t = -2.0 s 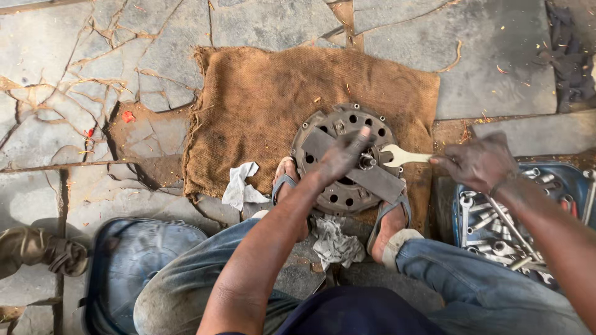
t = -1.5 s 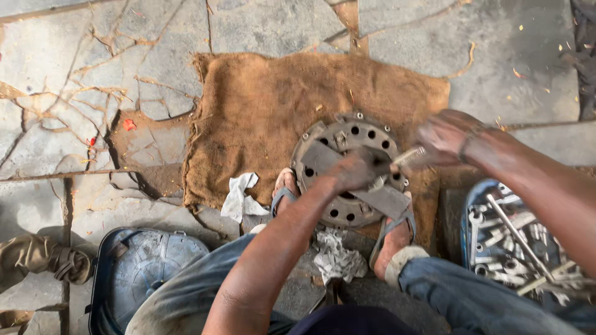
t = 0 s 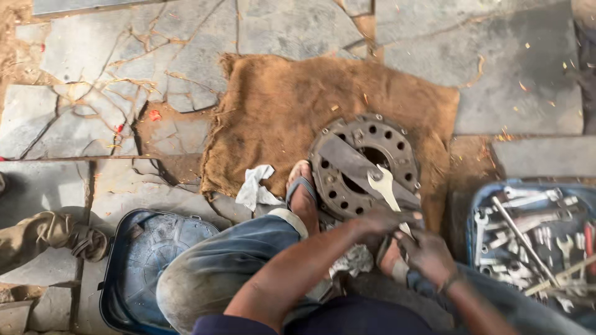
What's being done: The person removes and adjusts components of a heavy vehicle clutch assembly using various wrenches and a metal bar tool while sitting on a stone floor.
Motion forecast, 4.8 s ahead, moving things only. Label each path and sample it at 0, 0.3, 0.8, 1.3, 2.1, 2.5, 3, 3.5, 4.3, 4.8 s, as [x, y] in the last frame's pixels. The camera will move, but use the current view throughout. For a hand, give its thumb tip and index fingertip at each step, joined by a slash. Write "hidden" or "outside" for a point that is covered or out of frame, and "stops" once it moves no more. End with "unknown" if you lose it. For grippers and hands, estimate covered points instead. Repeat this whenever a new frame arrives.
large double open-end wrench: [395, 206] [427, 202] [457, 201] [441, 198] stops
left hand: [417, 216]/[411, 220] [370, 201]/[359, 196] [314, 144]/[297, 150] [312, 155]/[312, 174] [305, 159]/[305, 174] [305, 154]/[304, 171] [305, 156]/[304, 182] [308, 156]/[307, 181] [308, 158]/[306, 173] [307, 158]/[306, 174]
right hand: [397, 233]/[403, 243] [434, 226]/[441, 234] [448, 211]/[463, 222] [419, 156]/[421, 168] [423, 154]/[409, 173] [419, 164]/[407, 178] [417, 169]/[416, 179] [417, 172]/[414, 176] stops

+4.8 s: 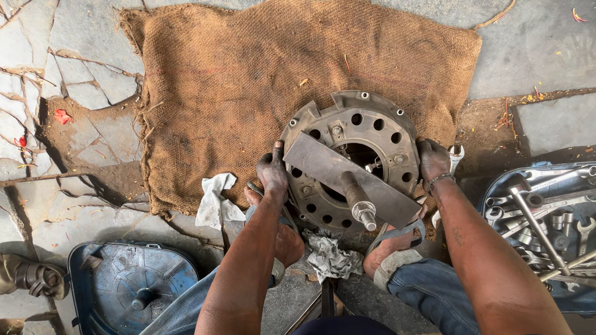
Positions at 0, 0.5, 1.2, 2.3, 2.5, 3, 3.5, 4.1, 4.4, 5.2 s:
right hand: [422, 139]/[419, 140] [424, 138]/[420, 141] [429, 137]/[420, 145] [432, 139]/[427, 142] [431, 142]/[433, 153] [428, 144]/[419, 145] [428, 145]/[424, 147] [422, 145]/[419, 142] [423, 123]/[422, 142] [416, 124]/[411, 138]

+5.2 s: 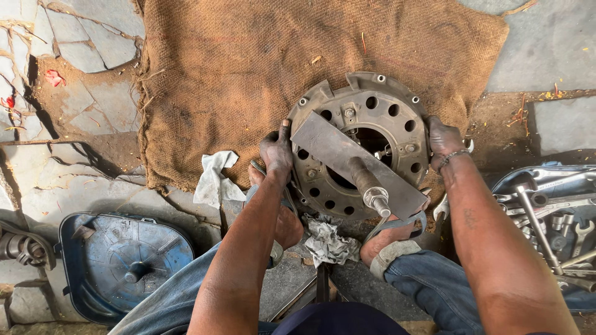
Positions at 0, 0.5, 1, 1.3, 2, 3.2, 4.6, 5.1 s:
left hand: [286, 121]/[285, 135] [285, 122]/[286, 134] [289, 135]/[284, 133] [336, 164]/[325, 146] [394, 156]/[381, 163] [399, 155]/[403, 152] [402, 159]/[402, 157] [402, 157]/[400, 156]
right hand: [426, 116]/[419, 130] [442, 126]/[445, 128] [382, 178]/[385, 162] [361, 187]/[385, 169] [530, 208]/[539, 203] [564, 210]/[568, 202] [533, 211]/[536, 203] [537, 228]/[538, 226]

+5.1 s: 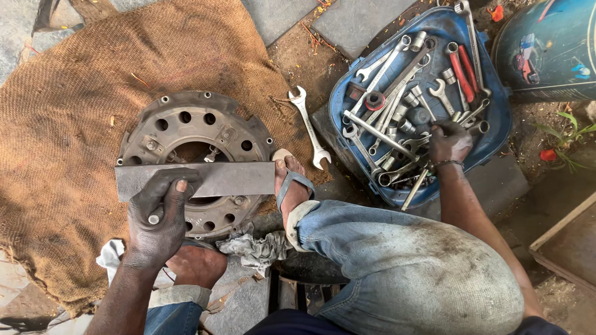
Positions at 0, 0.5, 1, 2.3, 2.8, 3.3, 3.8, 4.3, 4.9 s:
T-handle socket wrench: [395, 146] [395, 146] [395, 146] [201, 161] [182, 283] [213, 274] outside [223, 316] [262, 294]
small chrome socket: hidden hidden hidden hidden hidden [439, 130] [508, 265] [306, 298] [309, 270]
left hand: [185, 180]/[195, 178] [184, 181]/[195, 178] [180, 179]/[192, 178] [259, 254]/[240, 227] [222, 266]/[220, 263] [194, 289]/[198, 277] outside outside outside
right hand: [437, 127]/[439, 125] [432, 130]/[435, 128] [442, 128]/[445, 127] [485, 168]/[467, 126] [381, 147]/[384, 146] [437, 130]/[437, 118] [560, 248]/[525, 242] [300, 284]/[305, 295] [295, 258]/[301, 269]

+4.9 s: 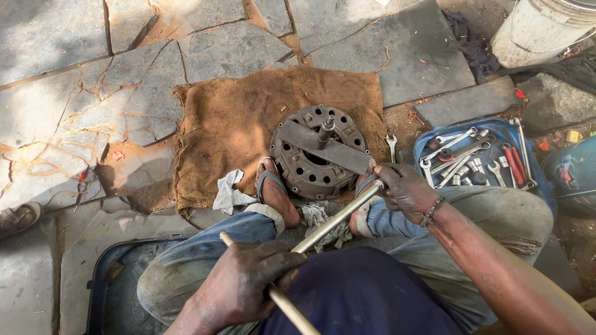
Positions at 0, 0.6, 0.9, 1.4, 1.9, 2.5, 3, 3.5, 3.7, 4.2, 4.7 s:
T-handle socket wrench: [312, 238] [309, 224] [318, 155] [320, 137] [318, 138] [336, 156] [367, 149] [382, 140] [384, 143] [377, 139] [381, 133]
small chrome socket: [380, 184] [360, 187] [344, 181] [315, 171] [284, 160] [287, 164] [286, 168] [286, 171] [285, 169] [269, 171] [279, 169]
left hand: [292, 275]/[303, 258] [300, 240]/[296, 239] [304, 160]/[296, 157] [316, 146]/[316, 147] [294, 141]/[270, 124] [306, 173]/[299, 177] [339, 144]/[321, 144] [330, 141]/[326, 142] [331, 143]/[328, 143] [333, 150]/[322, 137] [330, 144]/[323, 142]
right hand: [377, 169]/[374, 183] [358, 177]/[355, 190] [372, 121]/[351, 135] [333, 162]/[331, 158] [331, 142]/[339, 143] [333, 55]/[338, 64] [254, 179]/[268, 172] [386, 189]/[377, 182] [383, 128]/[383, 118] [281, 116]/[278, 100] [365, 171]/[359, 168]

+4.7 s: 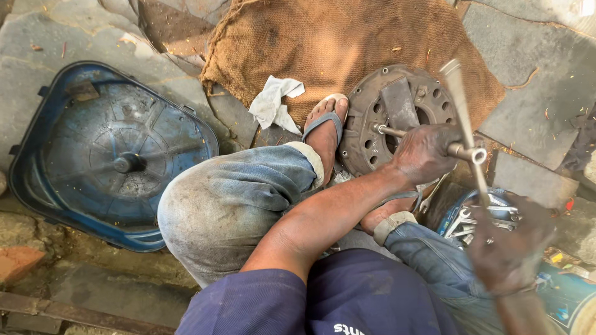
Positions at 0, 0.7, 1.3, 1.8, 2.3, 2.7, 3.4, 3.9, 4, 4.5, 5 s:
T-handle socket wrench: [447, 147] [448, 150] [457, 141] [433, 142] [447, 145] [449, 144] [449, 145] [451, 142] [452, 133] [455, 140] [454, 138]
small chrome socket: [381, 128] [380, 131] [387, 128] [375, 116] [377, 123] [380, 129] [384, 132] [382, 127] stops
left hand: [466, 159]/[461, 150] [461, 146]/[459, 137] [469, 155]/[462, 148] [476, 161]/[466, 150] [479, 163]/[468, 149] [469, 150]/[458, 147] [461, 155]/[464, 139] [467, 149]/[458, 141] [460, 139]/[458, 133] [459, 146]/[460, 144] [460, 151]/[464, 139]
right hand: [475, 215]/[474, 207] [428, 165]/[422, 138] [522, 113]/[517, 118] [435, 156]/[435, 134] [420, 197]/[426, 191] [508, 158]/[508, 156] [456, 142]/[456, 101] [436, 209]/[442, 195] [488, 206]/[485, 194] [484, 110]/[505, 88] [389, 197]/[395, 175]

